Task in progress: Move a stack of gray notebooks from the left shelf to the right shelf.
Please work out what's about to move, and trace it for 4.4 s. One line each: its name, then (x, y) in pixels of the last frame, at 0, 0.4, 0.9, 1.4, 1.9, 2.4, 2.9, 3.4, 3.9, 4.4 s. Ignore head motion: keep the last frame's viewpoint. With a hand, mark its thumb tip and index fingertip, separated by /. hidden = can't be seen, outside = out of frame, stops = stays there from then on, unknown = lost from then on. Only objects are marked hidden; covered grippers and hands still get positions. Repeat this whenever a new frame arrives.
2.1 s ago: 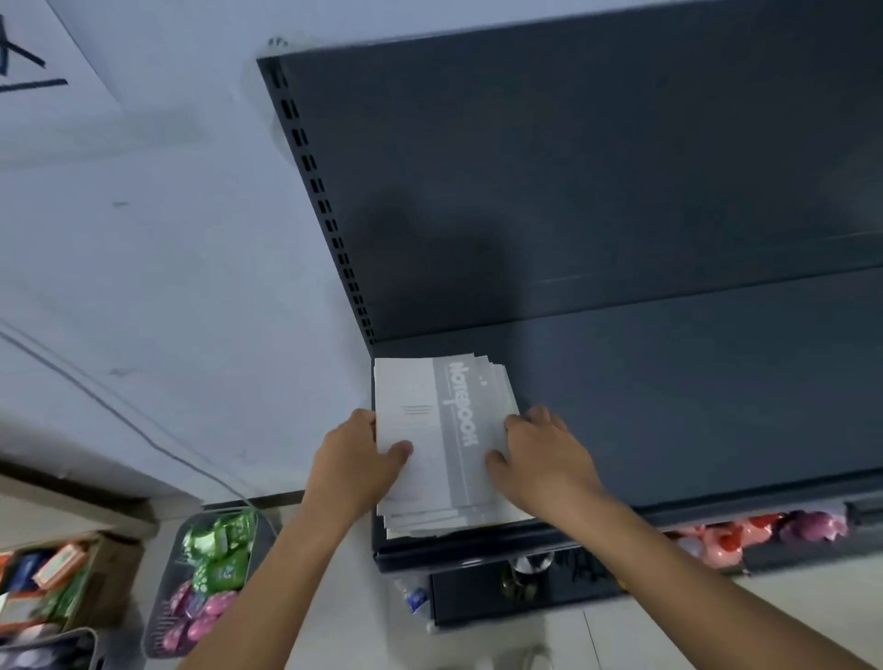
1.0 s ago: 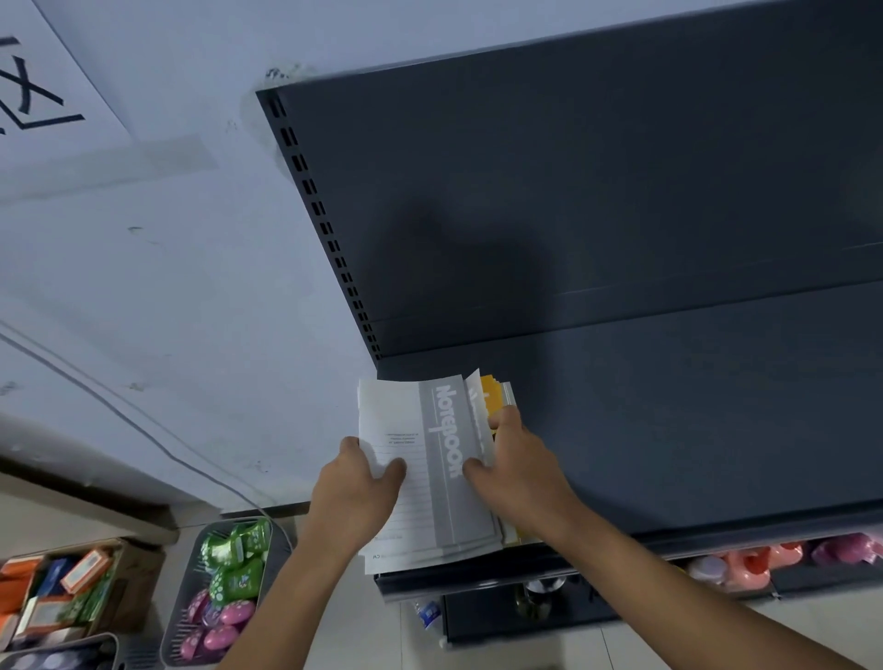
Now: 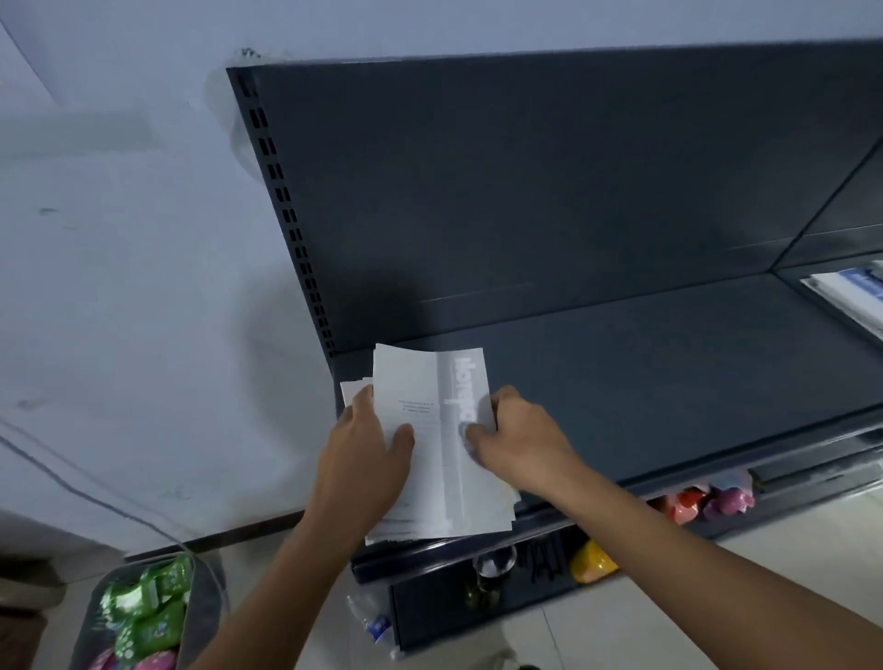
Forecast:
stack of gray notebooks: (435, 442) (511, 442) (752, 440) outside outside outside outside outside outside outside
left hand: (404, 418)/(382, 384) (479, 416)/(455, 374) (722, 415)/(702, 381) outside outside outside outside outside outside outside
right hand: (466, 420)/(488, 407) (548, 427)/(571, 419) (794, 425)/(813, 424) outside outside outside outside outside outside outside

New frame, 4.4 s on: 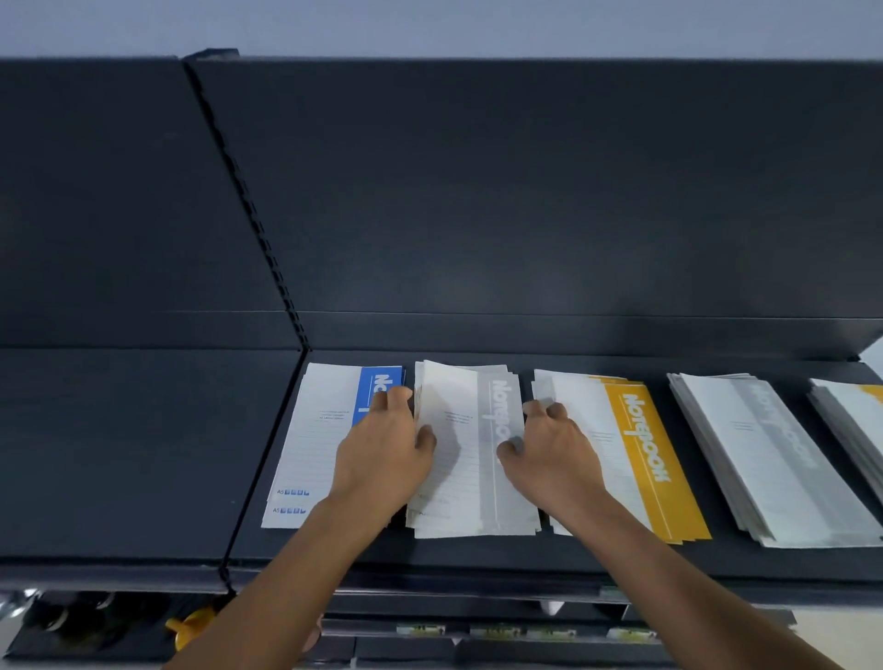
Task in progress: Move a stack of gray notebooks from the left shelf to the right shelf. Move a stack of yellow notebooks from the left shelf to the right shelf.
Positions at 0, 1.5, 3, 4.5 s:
left hand: (424, 421)/(408, 395) outside outside outside
right hand: (508, 435)/(524, 409) outside outside outside

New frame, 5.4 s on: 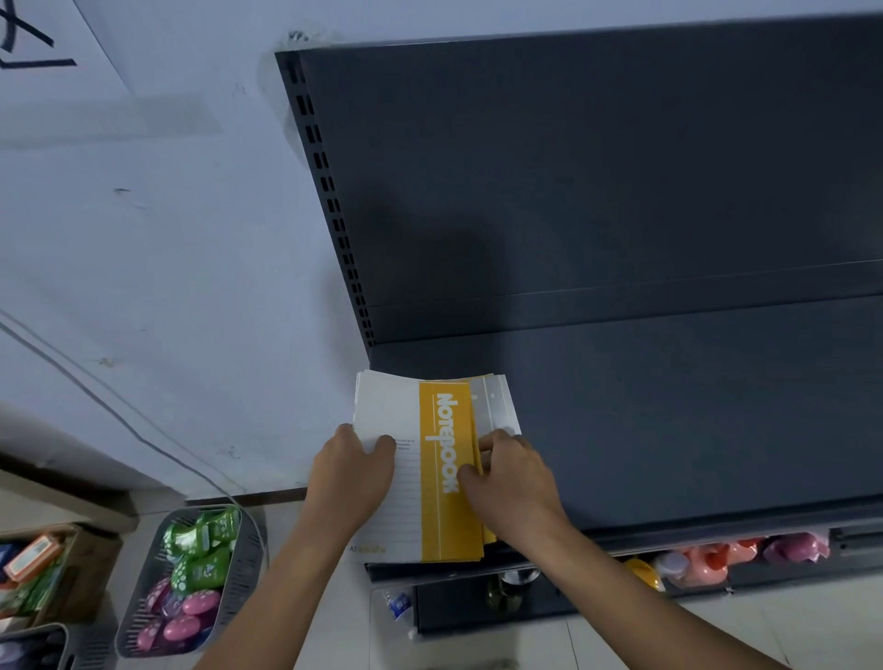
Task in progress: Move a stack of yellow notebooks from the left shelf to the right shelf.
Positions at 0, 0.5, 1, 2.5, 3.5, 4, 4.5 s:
stack of yellow notebooks: (421, 470) (451, 456) (627, 449) outside outside outside outside
left hand: (383, 432)/(370, 439) (412, 403)/(398, 411) (596, 404)/(570, 378) outside outside outside outside
right hand: (465, 458)/(474, 446) (485, 427)/(510, 420) (678, 439)/(704, 441) outside outside outside outside

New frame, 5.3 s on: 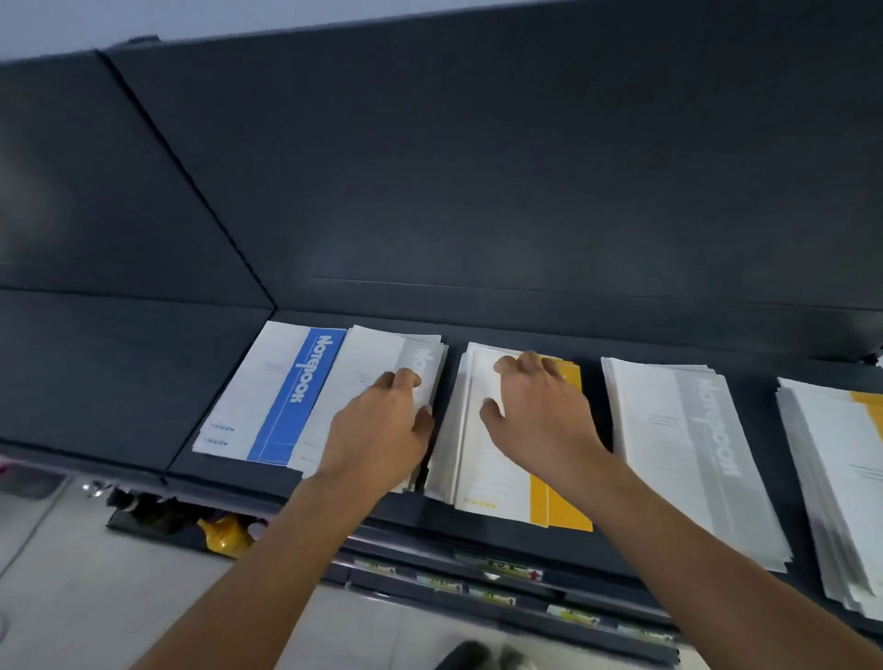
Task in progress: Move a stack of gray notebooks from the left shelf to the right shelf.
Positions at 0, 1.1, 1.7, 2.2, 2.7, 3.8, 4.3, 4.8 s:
left hand: (429, 400)/(418, 369) outside outside outside outside outside outside outside
right hand: (491, 389)/(502, 365) outside outside outside outside outside outside outside

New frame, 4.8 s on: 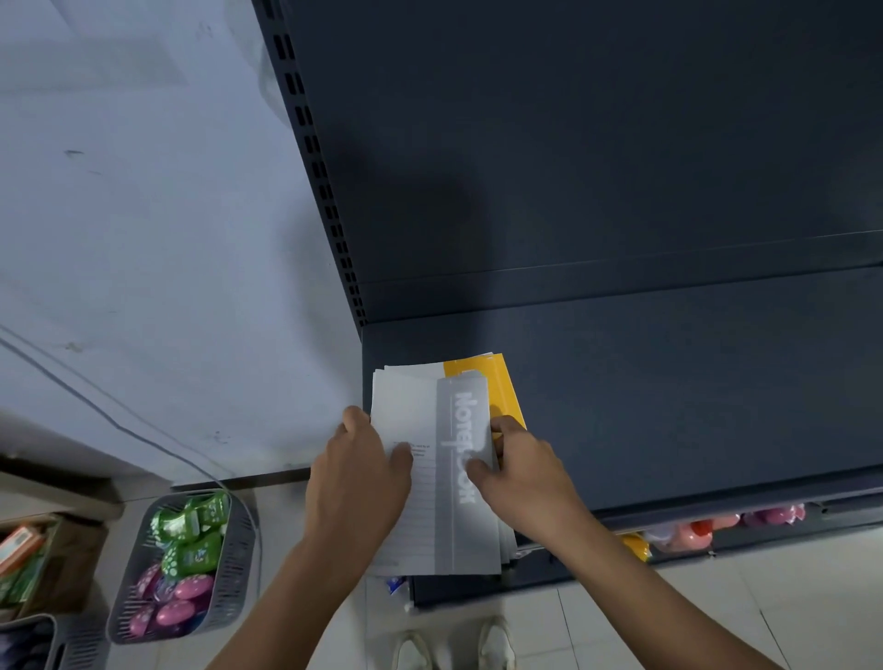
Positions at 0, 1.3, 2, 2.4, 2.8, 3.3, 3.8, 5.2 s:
stack of gray notebooks: (435, 472) (579, 430) outside outside outside outside outside outside
left hand: (400, 433)/(372, 428) (554, 392)/(528, 338) outside outside outside outside outside outside
right hand: (468, 453)/(479, 437) (619, 413)/(643, 394) outside outside outside outside outside outside

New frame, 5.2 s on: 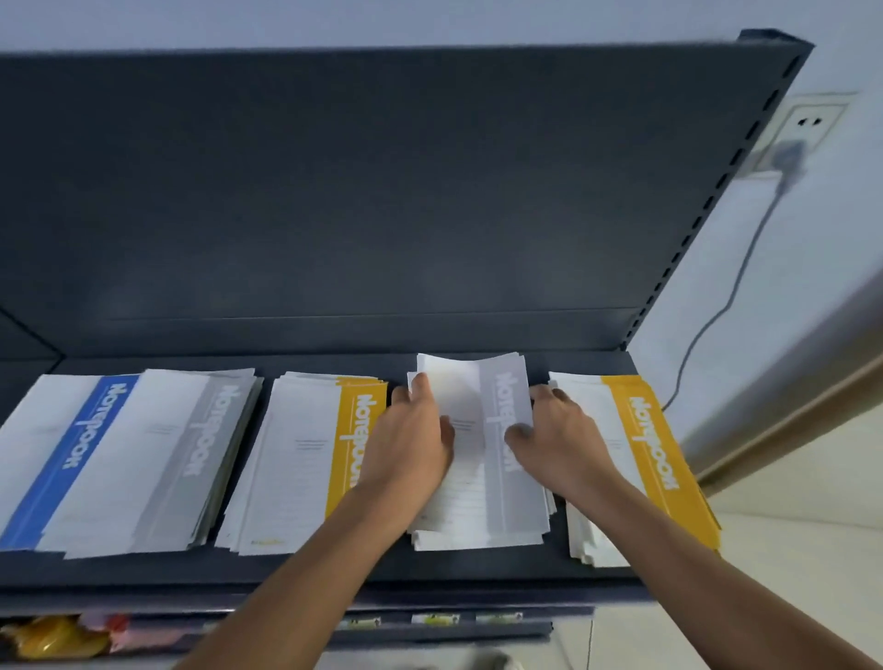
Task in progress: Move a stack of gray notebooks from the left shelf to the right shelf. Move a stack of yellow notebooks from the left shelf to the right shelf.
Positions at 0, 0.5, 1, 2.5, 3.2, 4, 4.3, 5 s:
left hand: (442, 407)/(422, 370) (431, 437)/(416, 404) (337, 442)/(320, 422) outside outside outside outside outside
right hand: (520, 425)/(526, 415) (507, 438)/(522, 428) (408, 413)/(412, 387) outside outside outside outside outside

